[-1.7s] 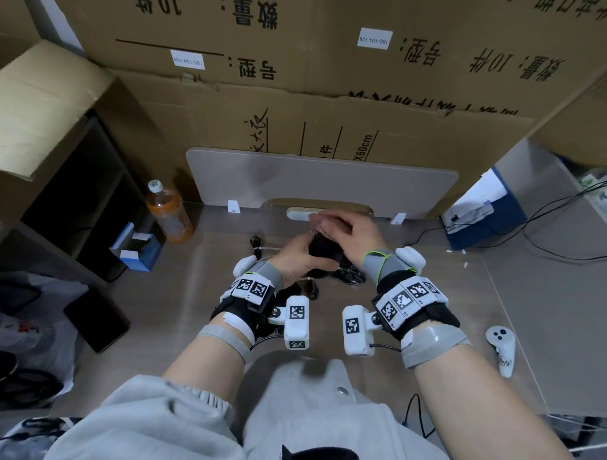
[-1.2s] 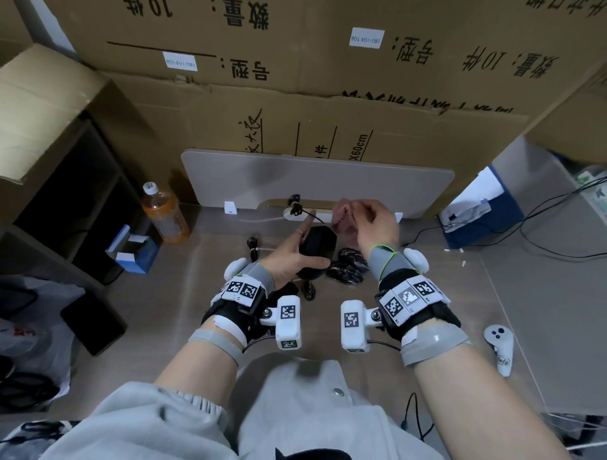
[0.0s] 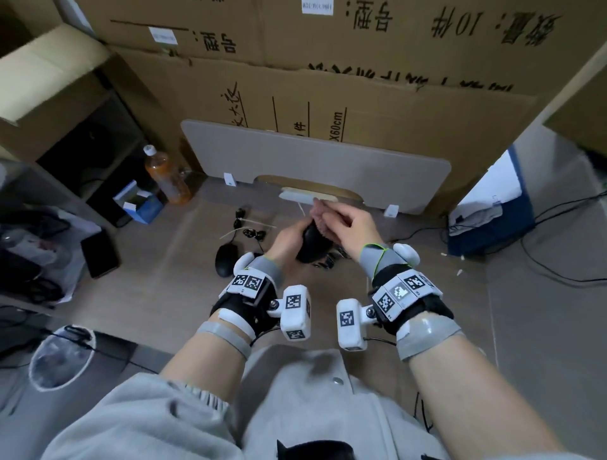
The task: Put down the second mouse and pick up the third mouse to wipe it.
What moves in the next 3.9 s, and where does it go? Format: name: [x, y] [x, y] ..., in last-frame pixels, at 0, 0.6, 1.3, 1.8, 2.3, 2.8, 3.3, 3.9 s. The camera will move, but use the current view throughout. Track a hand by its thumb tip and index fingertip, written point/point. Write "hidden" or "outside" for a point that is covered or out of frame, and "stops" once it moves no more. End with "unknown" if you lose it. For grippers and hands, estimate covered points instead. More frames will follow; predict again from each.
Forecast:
plain black wired mouse: [313, 245] [309, 240] [252, 214] [244, 208] [249, 197] [247, 204] [255, 233] [274, 235]
small pink cloth: [322, 215] [323, 216] [260, 199] [252, 193] [265, 212] [249, 220] [262, 222] [309, 247]
left hand: [314, 216]/[325, 228] [298, 204]/[315, 229] [253, 174]/[277, 186] [236, 182]/[254, 197] [237, 183]/[261, 190] [254, 200]/[253, 196] [253, 207]/[269, 217] [275, 219]/[281, 230]
right hand: [322, 215]/[319, 205] [321, 209]/[313, 209] [259, 200]/[254, 189] [255, 187]/[251, 180] [262, 201]/[264, 198] [246, 218]/[255, 210] [259, 215]/[261, 206] [314, 231]/[324, 233]

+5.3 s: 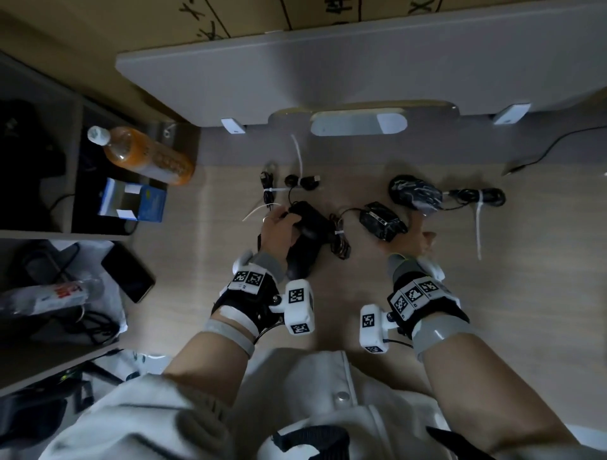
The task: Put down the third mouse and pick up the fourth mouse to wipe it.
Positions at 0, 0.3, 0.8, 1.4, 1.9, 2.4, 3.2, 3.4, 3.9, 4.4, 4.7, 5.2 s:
angular black gaming mouse with metal base: [382, 221] [381, 221] [370, 211] [368, 291] [393, 308] [347, 262] [346, 276] [364, 290] [399, 294] [346, 281] [306, 256] [311, 269]
small pink cloth: [424, 243] [419, 242] [420, 270] [423, 329] [394, 296] [404, 298] [374, 323] [424, 349] [472, 316] [379, 344] [349, 323] [392, 298]
left hand: [300, 221]/[293, 212] [287, 224]/[291, 220] [301, 227]/[314, 224] [325, 264]/[368, 264] [344, 276]/[388, 271] [288, 229]/[350, 221] [286, 241]/[354, 243] [312, 259]/[379, 265] [343, 268]/[396, 260] [276, 257]/[372, 247] [244, 229]/[347, 209] [231, 261]/[324, 229]
right hand: [377, 239]/[407, 217] [376, 237]/[403, 218] [359, 235]/[384, 214] [387, 324]/[394, 284] [399, 308]/[385, 288] [373, 286]/[382, 271] [364, 336]/[373, 335] [396, 353]/[410, 345] [473, 297]/[465, 279] [386, 358]/[374, 353] [354, 348]/[347, 326] [389, 287]/[386, 265]

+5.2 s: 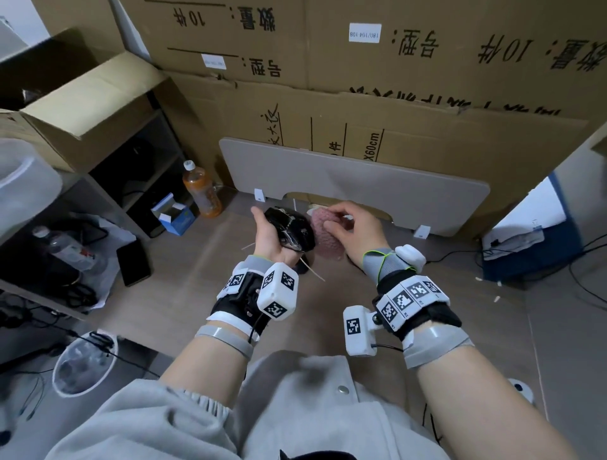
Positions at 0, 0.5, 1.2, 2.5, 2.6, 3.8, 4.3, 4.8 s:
angular black gaming mouse with metal base: [290, 230] [291, 253] [305, 249] [354, 284] [353, 284] [342, 278] [345, 279] [346, 282]
small pink cloth: [326, 233] [322, 257] [319, 243] [373, 275] [370, 275] [357, 266] [361, 270] [370, 288]
left hand: [258, 202]/[302, 215] [269, 225]/[300, 239] [289, 217]/[311, 240] [342, 255]/[367, 271] [341, 258]/[366, 272] [332, 253]/[357, 266] stops
right hand: [326, 225]/[326, 214] [323, 276]/[314, 254] [322, 250]/[317, 241] [366, 276]/[359, 272] [365, 277]/[355, 274] [351, 268]/[341, 267] [354, 271]/[345, 272] [350, 269]/[355, 264]

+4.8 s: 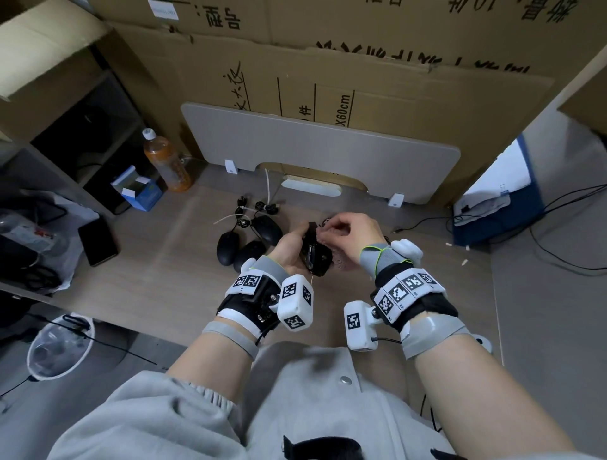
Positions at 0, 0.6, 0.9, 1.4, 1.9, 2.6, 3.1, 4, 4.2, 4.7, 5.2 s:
angular black gaming mouse with metal base: [316, 250] [312, 243] [314, 241] [309, 242] [299, 241] [309, 232] [311, 237] [308, 240] [294, 239] [301, 237] [301, 229]
small pink cloth: [338, 254] [336, 254] [339, 250] [336, 257] [326, 254] [339, 235] [342, 250] [322, 234] [318, 249] [326, 264] [334, 266]
left hand: [306, 222]/[329, 233] [302, 215]/[326, 232] [305, 213]/[332, 226] [307, 217]/[330, 231] [293, 211]/[312, 230] [304, 201]/[320, 217] [306, 206]/[324, 222] [297, 215]/[324, 222] [282, 216]/[305, 227] [288, 212]/[304, 224] [276, 207]/[299, 211]
right hand: [318, 236]/[324, 231] [316, 238]/[316, 235] [327, 229]/[326, 218] [320, 239]/[319, 235] [311, 234]/[310, 238] [331, 216]/[331, 216] [326, 233]/[329, 238] [312, 229]/[311, 220] [312, 253]/[305, 242] [310, 244]/[317, 230] [317, 237]/[320, 236]

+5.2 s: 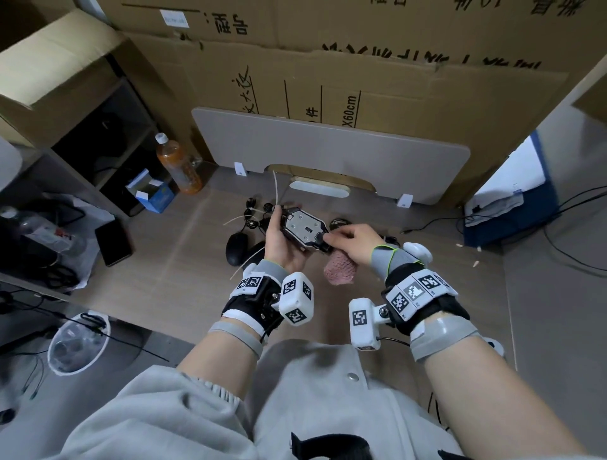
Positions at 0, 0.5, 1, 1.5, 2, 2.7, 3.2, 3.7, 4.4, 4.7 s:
angular black gaming mouse with metal base: [306, 230] [306, 234] [310, 241] [327, 258] [317, 249] [312, 248] [313, 244] stops
small pink cloth: [340, 267] [332, 243] [332, 250] [331, 241] [327, 234] [332, 240] [350, 245] [333, 241] [343, 229] [336, 242]
left hand: [282, 207]/[304, 212] [279, 202]/[309, 225] [287, 205]/[318, 235] [306, 209]/[338, 239] [300, 200]/[331, 227] [294, 196]/[325, 223] [296, 200]/[327, 228] [295, 194]/[320, 221] [303, 200]/[318, 218] [302, 200]/[315, 219]
right hand: [322, 237]/[326, 237] [319, 238]/[314, 228] [321, 239]/[322, 230] [321, 223]/[325, 217] [319, 217]/[320, 207] [319, 225]/[316, 217] [344, 216]/[346, 219] [319, 227]/[318, 213] [333, 204]/[336, 206] [320, 225]/[321, 221]

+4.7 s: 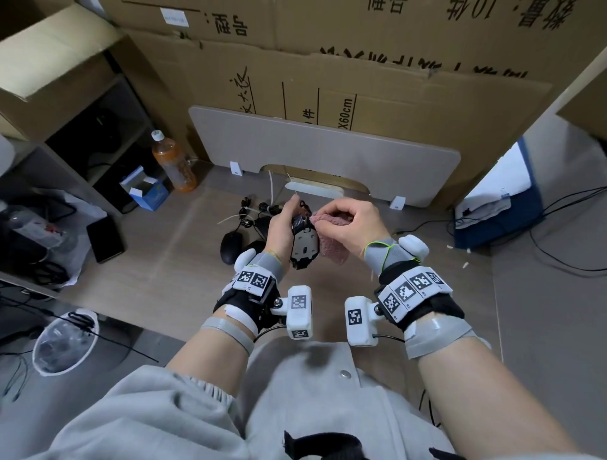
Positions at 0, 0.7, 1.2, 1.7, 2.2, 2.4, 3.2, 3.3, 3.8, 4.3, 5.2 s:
angular black gaming mouse with metal base: [304, 240] [300, 249] [302, 252] [301, 251] [303, 238] [305, 236] [300, 236] [300, 236] [292, 221] [289, 207] [290, 204]
small pink cloth: [332, 239] [339, 249] [331, 246] [327, 236] [324, 237] [331, 229] [326, 218] [329, 214] [311, 218] [313, 202] [318, 212]
left hand: [299, 198]/[312, 216] [282, 196]/[300, 227] [290, 194]/[311, 225] [288, 198]/[310, 222] [295, 185]/[313, 220] [281, 185]/[310, 214] [269, 188]/[309, 212] [267, 186]/[307, 211] [267, 187]/[300, 202] [266, 183]/[292, 189] [260, 181]/[304, 191]
right hand: [316, 222]/[317, 218] [335, 237]/[333, 234] [323, 224]/[322, 222] [314, 219]/[315, 216] [314, 218]/[314, 211] [325, 208]/[329, 208] [320, 206]/[326, 195] [320, 199]/[326, 192] [294, 248]/[301, 207] [310, 215]/[303, 188] [307, 219]/[302, 200]

